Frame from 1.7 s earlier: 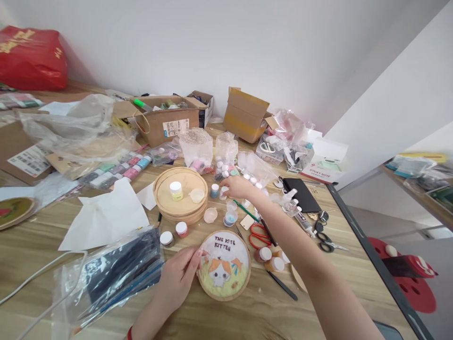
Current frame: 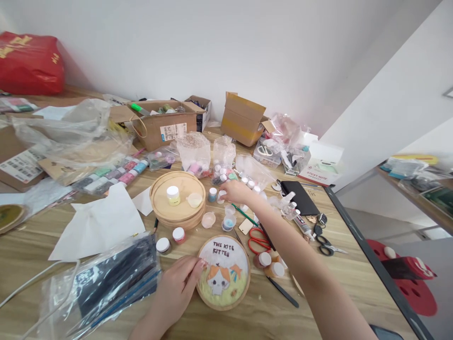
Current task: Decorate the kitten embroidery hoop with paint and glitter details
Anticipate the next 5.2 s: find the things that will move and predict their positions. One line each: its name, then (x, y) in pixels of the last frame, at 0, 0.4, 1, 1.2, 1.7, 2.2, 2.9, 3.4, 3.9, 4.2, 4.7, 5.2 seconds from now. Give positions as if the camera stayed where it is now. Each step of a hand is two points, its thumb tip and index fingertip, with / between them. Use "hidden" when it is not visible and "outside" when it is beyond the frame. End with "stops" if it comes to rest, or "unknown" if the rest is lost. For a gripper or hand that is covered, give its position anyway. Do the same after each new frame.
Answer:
yellow glitter jar: (173, 195) (173, 195) (173, 195) (173, 195) (173, 195) (205, 193) (241, 191) (237, 196) stops
dark brown glitter jar: (163, 246) (163, 246) (163, 246) (163, 246) (163, 246) (163, 246) (163, 246) (163, 246) (161, 252) (159, 255) (217, 185) (212, 196)
left hand: (201, 263)/(200, 277) (203, 264)/(200, 280) (202, 265)/(203, 276) (202, 265)/(203, 275) (205, 269)/(208, 275) (205, 270)/(207, 272) (205, 271)/(211, 260) (205, 271)/(210, 261) (206, 274)/(205, 270) (205, 274)/(202, 274) (206, 274)/(211, 255) (205, 271)/(209, 255)
right hand: (221, 199)/(220, 194) (232, 199)/(226, 190) (222, 199)/(221, 195) (221, 198)/(221, 194) (221, 195)/(219, 193) unknown

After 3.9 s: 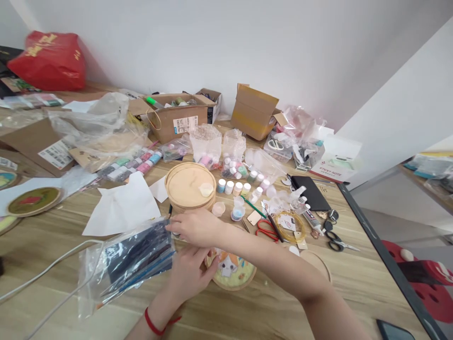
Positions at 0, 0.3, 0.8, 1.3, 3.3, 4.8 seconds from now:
dark brown glitter jar: (175, 233) (174, 236) (227, 176) (221, 187) (220, 192) (220, 192)
red-brown glitter jar: (271, 249) (271, 249) (271, 249) (271, 249) (276, 235) (229, 193)
left hand: (216, 256)/(215, 253) (215, 256)/(212, 256) (216, 256)/(221, 239) (215, 253)/(220, 239) (215, 253)/(220, 243) (211, 249)/(215, 244)

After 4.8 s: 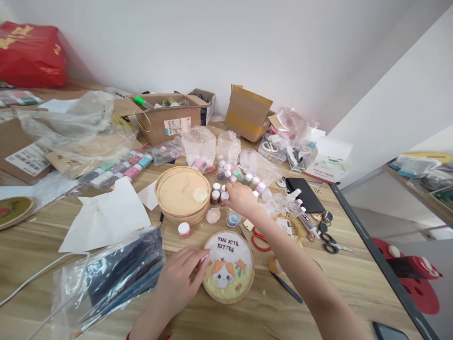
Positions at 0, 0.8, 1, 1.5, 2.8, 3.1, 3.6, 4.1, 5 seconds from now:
light orange glitter jar: (274, 265) (274, 265) (274, 265) (274, 265) (274, 265) (282, 265) (274, 215) (234, 200) (233, 200)
right hand: (224, 202)/(227, 193) (223, 205)/(221, 179) (226, 203)/(226, 174) (277, 230)/(272, 228) (251, 222)/(243, 207) (280, 262)/(274, 258) (280, 216)/(270, 211) (237, 201)/(230, 201) (246, 199)/(244, 191)

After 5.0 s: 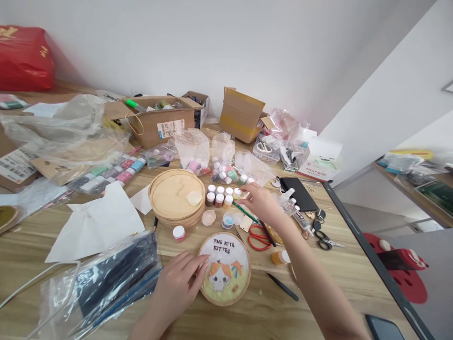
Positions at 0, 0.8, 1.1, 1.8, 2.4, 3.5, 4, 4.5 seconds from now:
orange glitter jar: (281, 257) (281, 257) (281, 257) (285, 259) (250, 200) (238, 204) stops
clear jar with white lid: hidden (248, 200) (248, 200) (248, 200) (248, 200) (248, 200) (251, 198) (247, 249)
left hand: (205, 266)/(210, 261) (203, 263)/(207, 259) (203, 264)/(207, 262) (208, 268)/(210, 264) (206, 267)/(209, 264) (208, 268)/(211, 265) (207, 267)/(210, 265) (225, 284)/(223, 247)
right hand: (241, 200)/(239, 192) (250, 217)/(249, 214) (261, 223)/(260, 224) (288, 262)/(279, 255) (253, 203)/(248, 197) (245, 192)/(242, 181) (252, 199)/(248, 194) (253, 247)/(245, 240)

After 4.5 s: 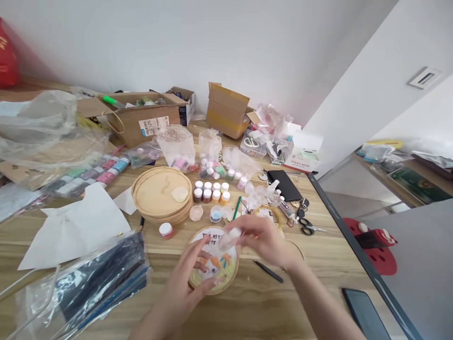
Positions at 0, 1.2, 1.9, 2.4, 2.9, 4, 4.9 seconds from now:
clear jar with white lid: (229, 239) (234, 186) stops
clear jar with white lid: hidden hidden hidden (271, 188) (256, 182) (249, 187) (249, 187)
left hand: (212, 275)/(209, 240) (191, 257)/(194, 246) (195, 256)/(199, 245) (199, 258)/(203, 247) (197, 258)/(201, 247) (197, 257)/(202, 246) (199, 259)/(205, 249)
right hand: (236, 237)/(228, 231) (236, 184)/(232, 180) (244, 186)/(239, 175) (274, 184)/(272, 181) (262, 179)/(258, 176) (259, 181)/(253, 175) (280, 182)/(277, 179)

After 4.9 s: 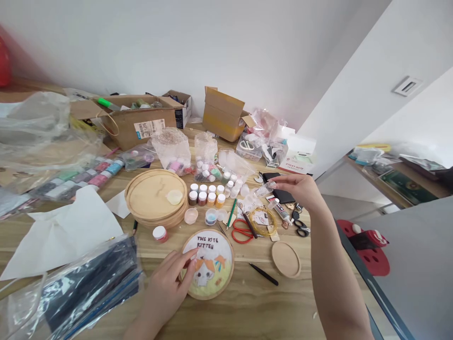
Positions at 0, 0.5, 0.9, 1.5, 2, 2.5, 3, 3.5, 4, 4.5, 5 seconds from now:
clear jar with white lid: (265, 189) (250, 194) (244, 196) (229, 198) stops
left hand: (193, 262)/(199, 252) (192, 263)/(198, 253) (193, 263)/(199, 254) (192, 262)/(199, 253) (193, 262)/(200, 253) (192, 263)/(199, 253) (192, 262)/(199, 254) (191, 262)/(198, 252) (194, 262)/(201, 253) (226, 262)/(237, 248) (251, 223)/(254, 225)
right hand: (273, 185)/(271, 181) (256, 192)/(252, 187) (250, 194)/(245, 189) (234, 198)/(226, 195) (232, 199)/(225, 194) (268, 192)/(269, 188) (273, 192)/(272, 187) (242, 196)/(239, 195) (238, 201)/(233, 196) (263, 198)/(258, 201) (262, 220)/(256, 219)

